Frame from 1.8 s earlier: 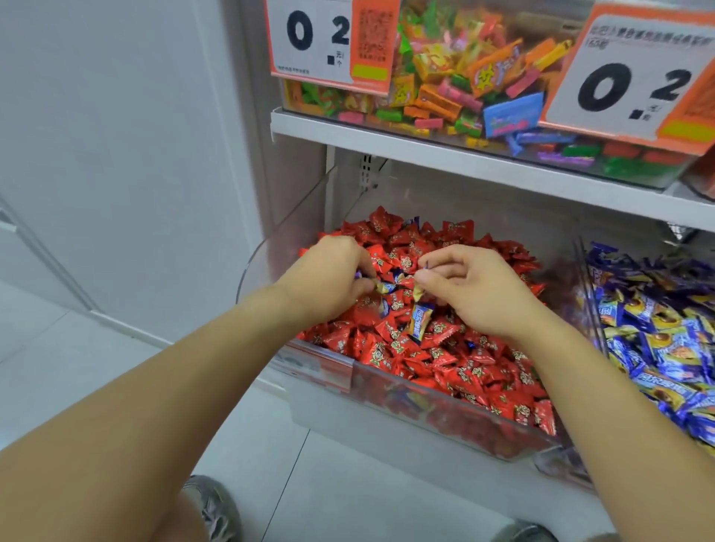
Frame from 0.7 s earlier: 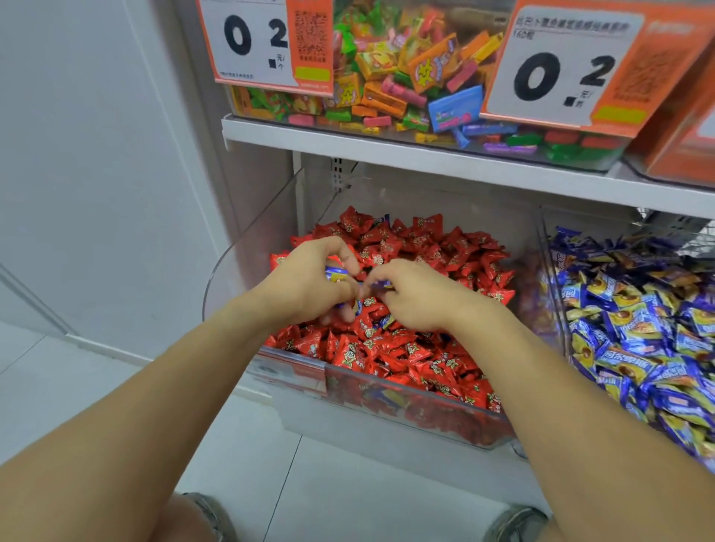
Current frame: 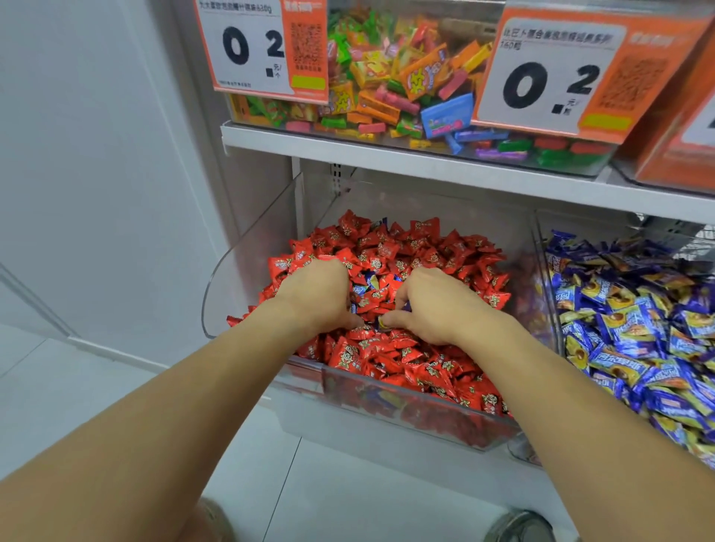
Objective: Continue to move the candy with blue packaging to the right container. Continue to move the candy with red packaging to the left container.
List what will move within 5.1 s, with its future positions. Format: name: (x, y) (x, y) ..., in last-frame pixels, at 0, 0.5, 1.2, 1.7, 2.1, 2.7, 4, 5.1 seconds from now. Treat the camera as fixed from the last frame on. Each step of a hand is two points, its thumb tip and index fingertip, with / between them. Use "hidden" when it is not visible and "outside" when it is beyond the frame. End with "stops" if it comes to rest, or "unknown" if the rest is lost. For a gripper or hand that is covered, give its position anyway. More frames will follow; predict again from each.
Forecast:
bunch of blue-wrapped candies: (404, 306) (410, 271) outside hidden hidden hidden hidden hidden
bunch of blue-wrapped candies: hidden hidden hidden hidden hidden hidden (387, 306) (318, 258)
left hand: (360, 320)/(340, 308) (376, 282)/(361, 273) (655, 292)/(658, 280) (463, 311)/(466, 298) (404, 338)/(380, 329) (393, 271)/(377, 281) (404, 307)/(392, 309) (342, 262)/(328, 263)
right hand: (378, 317)/(411, 319) (405, 259)/(400, 275) (686, 289)/(692, 258) (638, 344)/(600, 291) (459, 295)/(446, 272) (414, 342)/(394, 293) (438, 333)/(422, 321) (400, 265)/(397, 282)

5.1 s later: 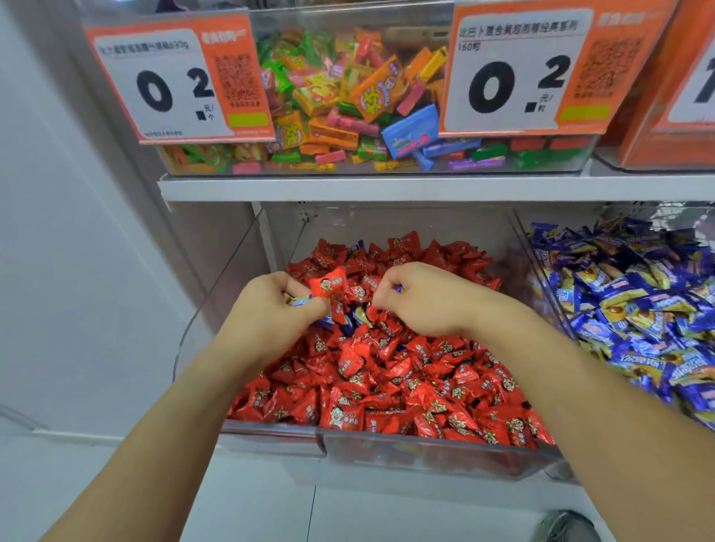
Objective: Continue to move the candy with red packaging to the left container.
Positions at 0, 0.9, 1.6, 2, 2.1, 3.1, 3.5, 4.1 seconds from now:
bunch of blue-wrapped candies: (297, 301) (305, 297) (329, 301) (314, 304) (321, 306) (291, 303) (370, 313) hidden
bunch of blue-wrapped candies: (398, 289) hidden (373, 316) (401, 311) (415, 307) (374, 239) (413, 331) hidden
left hand: (324, 300)/(309, 304) (310, 302)/(328, 299) (363, 283)/(371, 302) (344, 296)/(343, 302) (350, 294)/(341, 306) (317, 288)/(311, 303) (399, 286)/(393, 306) (672, 283)/(614, 239)
right hand: (387, 291)/(387, 309) (345, 325)/(372, 330) (360, 299)/(355, 304) (389, 298)/(381, 297) (394, 294)/(377, 279) (342, 248)/(354, 247) (400, 304)/(385, 308) (684, 241)/(658, 247)

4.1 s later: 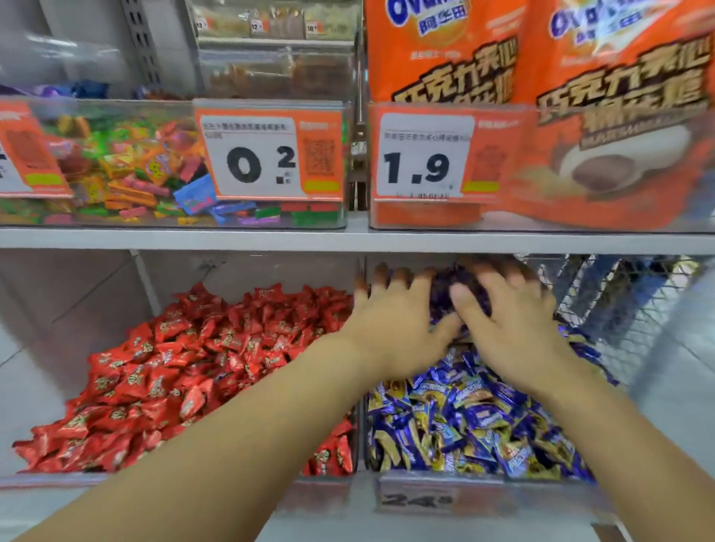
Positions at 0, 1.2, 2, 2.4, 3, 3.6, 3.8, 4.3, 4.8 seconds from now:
blue-wrapped candy: hidden hidden (198, 400) hidden hidden (202, 353) (170, 339) (158, 339) hidden
left hand: (455, 317)/(425, 282) (206, 414)/(215, 400) (177, 409)/(184, 418) (167, 427)/(165, 415) (202, 424)/(214, 379) (206, 347)/(198, 355) (173, 337)/(169, 340) (175, 333)/(187, 333) (224, 393)/(233, 364)

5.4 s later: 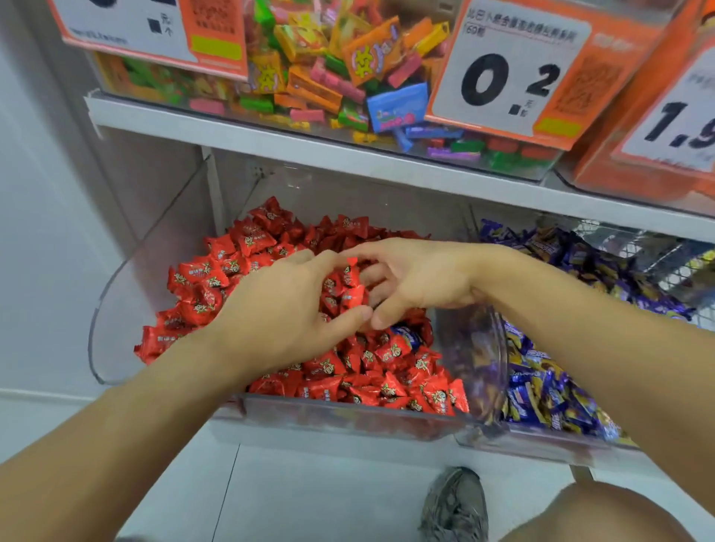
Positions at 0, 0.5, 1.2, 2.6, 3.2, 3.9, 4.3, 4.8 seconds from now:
bunch of blue-wrapped candies: hidden hidden hidden (279, 306) (208, 271) (262, 288) (305, 267) (277, 288)
bunch of blue-wrapped candies: hidden (372, 313) (343, 294) (351, 275) (307, 278) (394, 260) (356, 294) (345, 292)
left hand: (376, 309)/(353, 252) (305, 314)/(304, 299) (320, 298)/(305, 269) (281, 277)/(252, 282) (239, 271)/(225, 261) (287, 297)/(260, 289) (334, 264)/(334, 277) (281, 292)/(292, 290)
right hand: (379, 327)/(339, 265) (422, 341)/(394, 304) (353, 359)/(320, 307) (358, 276)/(338, 266) (282, 288)/(298, 270) (378, 267)/(365, 269) (337, 321)/(331, 297) (325, 302)/(345, 312)

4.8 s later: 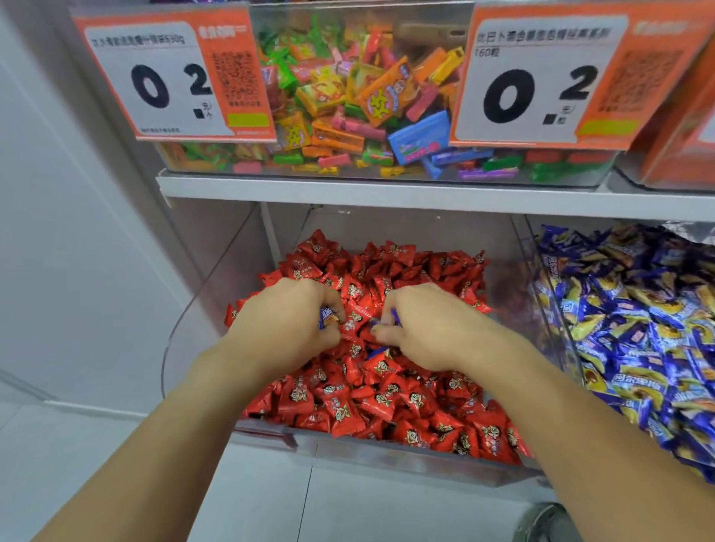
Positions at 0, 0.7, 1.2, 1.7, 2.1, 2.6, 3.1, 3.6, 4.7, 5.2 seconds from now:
bunch of blue-wrapped candies: (327, 318) (369, 315) (424, 296) (666, 261) hidden hidden hidden hidden hidden hidden
bunch of blue-wrapped candies: (394, 317) (437, 300) (491, 263) (690, 256) hidden hidden hidden hidden hidden hidden
left hand: (331, 322)/(341, 319) (386, 320)/(363, 321) (462, 281)/(446, 294) (651, 278)/(646, 249) (428, 356)/(435, 327) (374, 354)/(375, 337) (367, 348)/(368, 338) (358, 345)/(359, 325) (355, 363)/(365, 330) (378, 354)/(388, 330)
right hand: (375, 329)/(396, 337) (409, 300)/(437, 320) (459, 260)/(455, 279) (714, 223)/(669, 254) (643, 266)/(617, 258) (444, 342)/(427, 319) (427, 386)/(391, 310) (376, 387)/(375, 311) (396, 375)/(381, 349) (388, 359)/(383, 336)

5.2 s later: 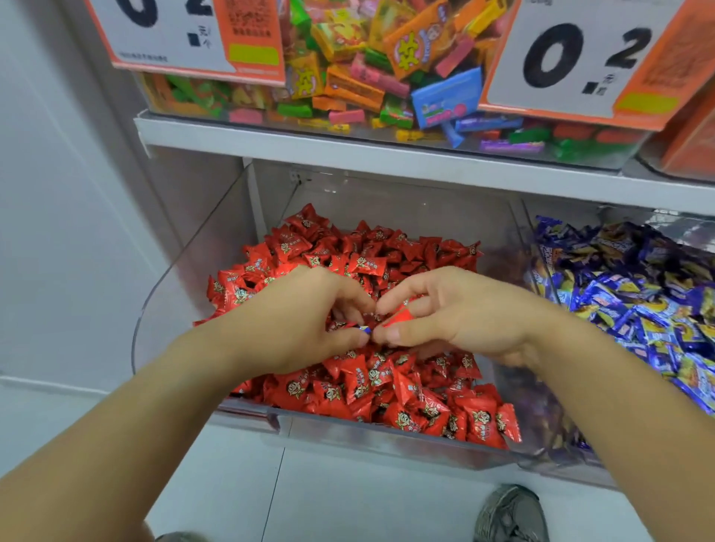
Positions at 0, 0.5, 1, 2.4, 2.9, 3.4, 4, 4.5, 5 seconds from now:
blue-wrapped candy: (364, 331) (356, 330) (337, 257) hidden hidden hidden hidden (287, 311) (325, 331)
blue-wrapped candy: hidden (406, 329) (393, 259) hidden hidden hidden hidden hidden hidden
blue-wrapped candy: hidden hidden hidden hidden hidden (313, 314) (314, 308) (364, 311) (442, 316)
left hand: (371, 335)/(382, 312) (355, 303)/(363, 317) (342, 236)/(350, 248) unknown
right hand: (382, 340)/(378, 317) (402, 344)/(407, 328) (387, 270)/(389, 261) (307, 362)/(290, 306) unknown

